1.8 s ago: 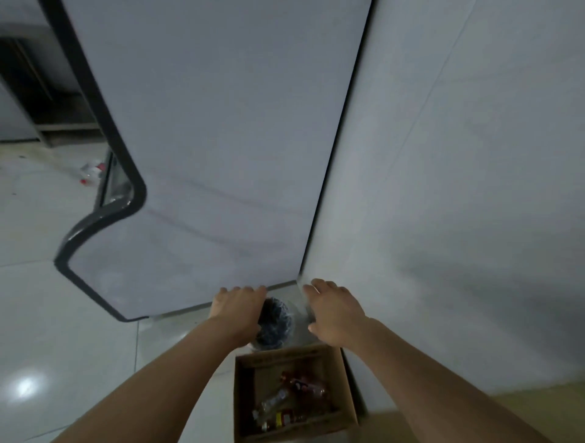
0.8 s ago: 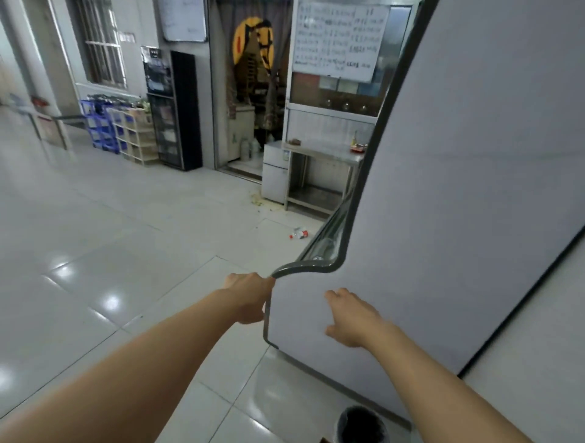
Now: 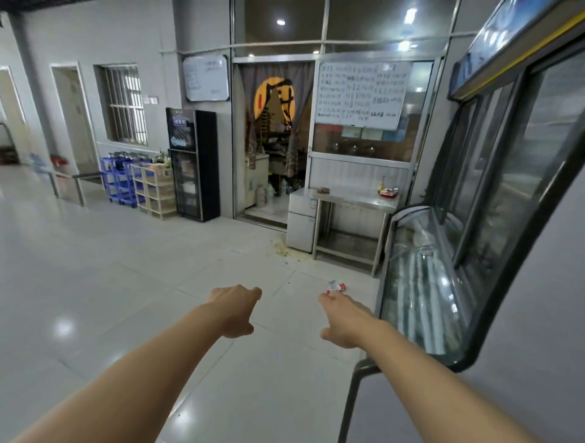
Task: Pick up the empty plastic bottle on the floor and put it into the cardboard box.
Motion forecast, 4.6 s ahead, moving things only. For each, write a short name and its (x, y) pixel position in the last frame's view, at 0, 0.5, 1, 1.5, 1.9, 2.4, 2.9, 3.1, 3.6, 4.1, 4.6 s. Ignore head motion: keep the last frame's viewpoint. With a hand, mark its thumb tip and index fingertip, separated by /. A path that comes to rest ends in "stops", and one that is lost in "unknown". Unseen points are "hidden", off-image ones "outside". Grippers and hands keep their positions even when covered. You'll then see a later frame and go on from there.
left hand: (253, 319)/(259, 287) (251, 252)/(254, 234) (247, 223)/(252, 213) (269, 212)/(274, 205) (286, 207)/(290, 202) (301, 205)/(306, 202) (320, 216)/(323, 215) (325, 224)/(328, 224) (333, 255)/(334, 255) (334, 281)/(333, 279) (334, 285)/(332, 283)
right hand: (322, 327)/(320, 295) (307, 251)/(309, 239) (285, 227)/(290, 219) (297, 216)/(302, 209) (311, 208)/(317, 203) (320, 208)/(326, 206) (335, 222)/(341, 222) (338, 230)/(344, 231) (338, 260)/(345, 262) (337, 282)/(345, 285) (335, 285)/(343, 289)

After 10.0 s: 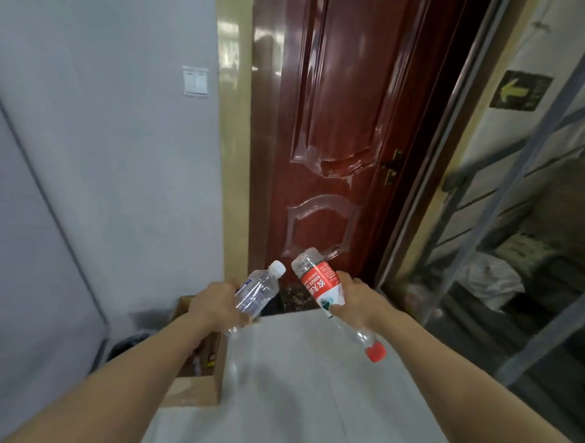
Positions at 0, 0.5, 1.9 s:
small clear plastic bottle with white cap: (254, 294) (229, 239) (171, 292)
plastic bottle with red label and red cap: (331, 297) (280, 226) (184, 264)
left hand: (253, 314)/(241, 295) (228, 251)/(215, 241) (183, 290)/(164, 304)
right hand: (327, 307)/(337, 271) (280, 230)/(278, 212) (189, 267)/(173, 263)

